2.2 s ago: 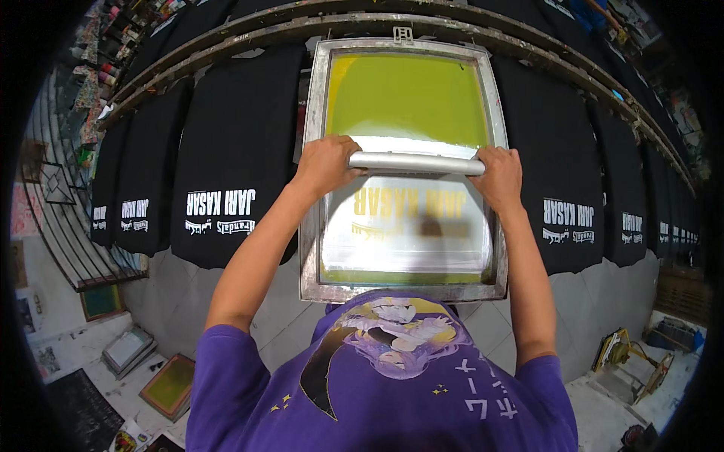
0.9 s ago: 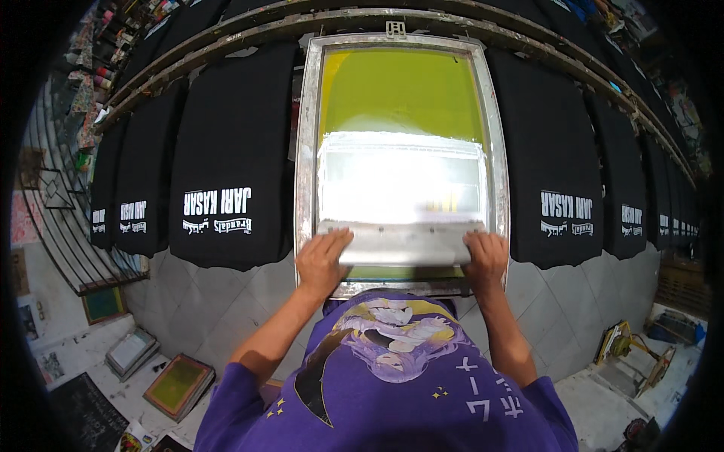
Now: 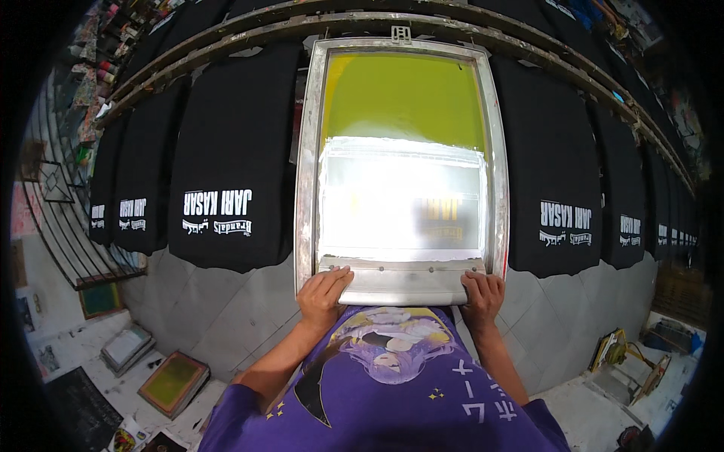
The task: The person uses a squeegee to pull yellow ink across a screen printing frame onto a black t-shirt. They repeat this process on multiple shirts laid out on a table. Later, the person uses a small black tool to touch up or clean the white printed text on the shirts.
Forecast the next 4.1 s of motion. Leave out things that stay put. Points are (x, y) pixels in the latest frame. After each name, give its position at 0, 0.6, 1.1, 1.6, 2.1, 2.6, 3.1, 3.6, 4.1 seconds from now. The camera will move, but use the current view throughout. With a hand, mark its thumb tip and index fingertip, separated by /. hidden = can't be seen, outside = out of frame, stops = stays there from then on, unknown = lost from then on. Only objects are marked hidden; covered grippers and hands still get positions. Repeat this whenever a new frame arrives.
aluminum squeegee: (402, 284) (403, 276) (412, 168) (403, 283) (409, 155) (400, 284) (403, 183) (402, 265) (399, 281)
left hand: (342, 286)/(350, 267) (339, 283)/(349, 264) (354, 176)/(345, 156) (340, 286)/(349, 272) (353, 178)/(342, 156) (338, 294)/(349, 271) (344, 192)/(341, 170) (333, 277)/(346, 256) (303, 263)/(290, 258)
right hand: (466, 286)/(465, 278) (462, 279)/(461, 273) (472, 185)/(477, 169) (462, 290)/(460, 280) (468, 172)/(472, 158) (462, 285)/(459, 279) (464, 189)/(464, 177) (467, 268)/(461, 260) (490, 272)/(510, 255)

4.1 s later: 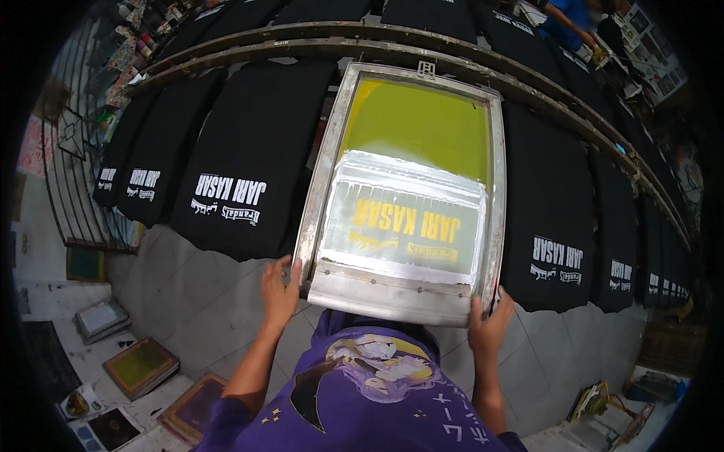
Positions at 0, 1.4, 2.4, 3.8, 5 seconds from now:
aluminum squeegee: (390, 297) (430, 413) (478, 401) (393, 297) (397, 293)
metal screen printing frame with green mesh: (409, 181) (520, 335) (551, 321) (406, 179) (410, 180)
left hand: (301, 264)/(288, 260) (425, 360)/(410, 341) (478, 352)/(454, 339) (306, 241)/(300, 247) (348, 299)/(354, 270)
right hand: (479, 300)/(499, 286) (522, 431)/(514, 427) (558, 401)/(544, 401) (510, 255)/(501, 264) (452, 314)/(449, 298)

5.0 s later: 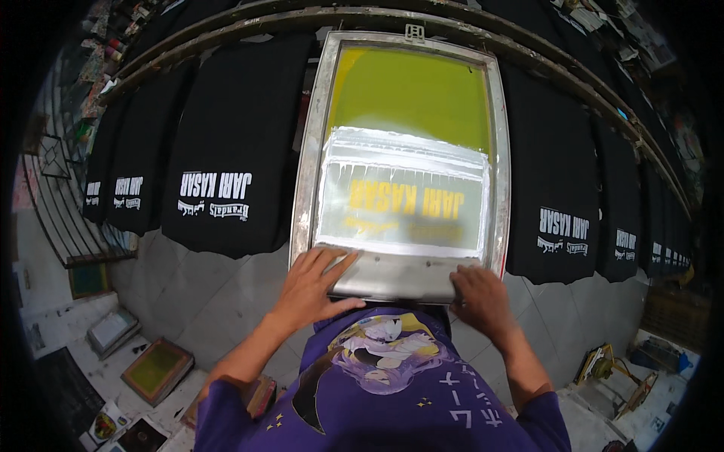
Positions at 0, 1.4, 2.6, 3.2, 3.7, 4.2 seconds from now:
aluminum squeegee: (402, 278) (400, 272) (404, 206) (398, 269) (402, 204) (396, 278)
left hand: (351, 288)/(355, 259) (332, 281)/(344, 260) (334, 210)/(348, 192) (336, 275)/(344, 257) (336, 209)/(347, 190) (334, 280)/(343, 260)
right hand: (460, 294)/(456, 278) (466, 280)/(462, 270) (471, 221)/(468, 210) (462, 278)/(458, 269) (468, 216)/(464, 206) (459, 283)/(457, 271)

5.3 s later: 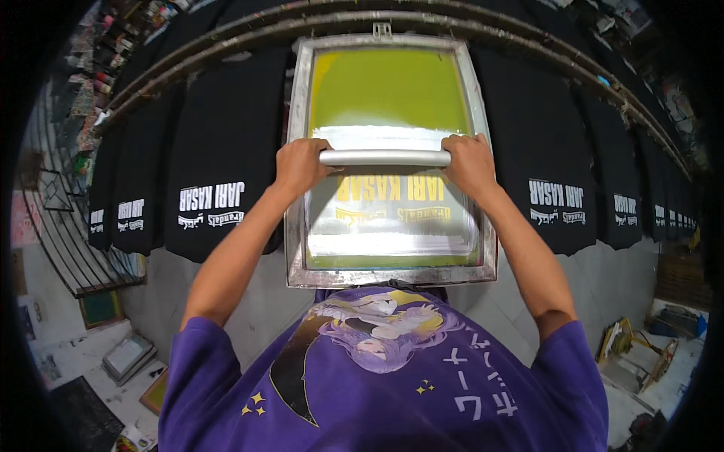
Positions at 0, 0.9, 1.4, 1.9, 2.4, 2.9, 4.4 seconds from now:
aluminum squeegee: (386, 158) (389, 236) (385, 176) (383, 275) (390, 274) (437, 293) (539, 273)
metal screen printing frame with green mesh: (389, 153) (389, 153) (389, 153) (389, 153) (385, 148) (454, 157) (536, 163)
left hand: (330, 172)/(326, 156) (330, 255)/(338, 231) (325, 190)/(317, 170) (339, 288)/(328, 263) (288, 238)/(293, 254) (361, 238)/(345, 240) (492, 229)/(469, 234)
right hand: (448, 166)/(446, 159) (454, 240)/(449, 229) (452, 186)/(451, 168) (455, 291)/(447, 264) (499, 226)/(500, 231) (555, 248)/(543, 249) (609, 230)/(595, 241)

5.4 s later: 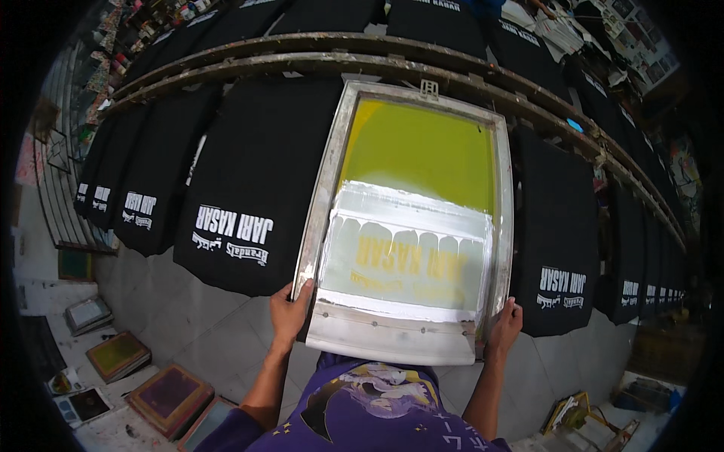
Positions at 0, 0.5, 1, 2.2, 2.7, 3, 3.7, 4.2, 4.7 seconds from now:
left hand: (309, 283)/(307, 283) (312, 284)/(308, 283) (315, 283)/(311, 280) (288, 329)/(293, 337) (301, 344)/(303, 336) (300, 345)/(302, 338) (297, 337)/(298, 343) (320, 346)/(314, 351) (324, 360)/(316, 362)
right hand: (514, 298)/(503, 310) (510, 303)/(502, 308) (507, 302)/(504, 299) (423, 394)/(424, 403) (366, 379)/(369, 388) (369, 385)/(372, 395) (386, 368)/(389, 376) (410, 360)/(412, 366) (437, 341)/(437, 346)

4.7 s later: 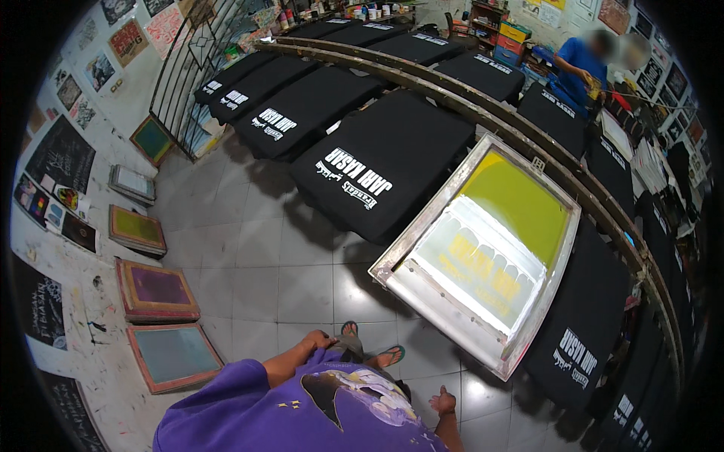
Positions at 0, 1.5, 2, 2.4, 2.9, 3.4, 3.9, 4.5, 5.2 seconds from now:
aluminum squeegee: (446, 315) (451, 312) (455, 310) (455, 310) (484, 274) (483, 270) (454, 312) (475, 281) (445, 321)
left hand: (338, 340)/(327, 340) (422, 305)/(437, 278) (405, 285)/(428, 276) (407, 280)/(428, 275) (435, 247)/(455, 238) (440, 245)/(454, 236) (404, 291)/(428, 278) (430, 257)/(450, 250) (402, 295)/(424, 284)
right hand: (440, 385)/(435, 391) (476, 358)/(490, 337) (490, 349)/(498, 334) (489, 351)/(497, 334) (523, 313)/(527, 300) (522, 307)/(524, 296) (496, 351)/(497, 342) (515, 317)/(518, 307) (486, 357)/(489, 349)

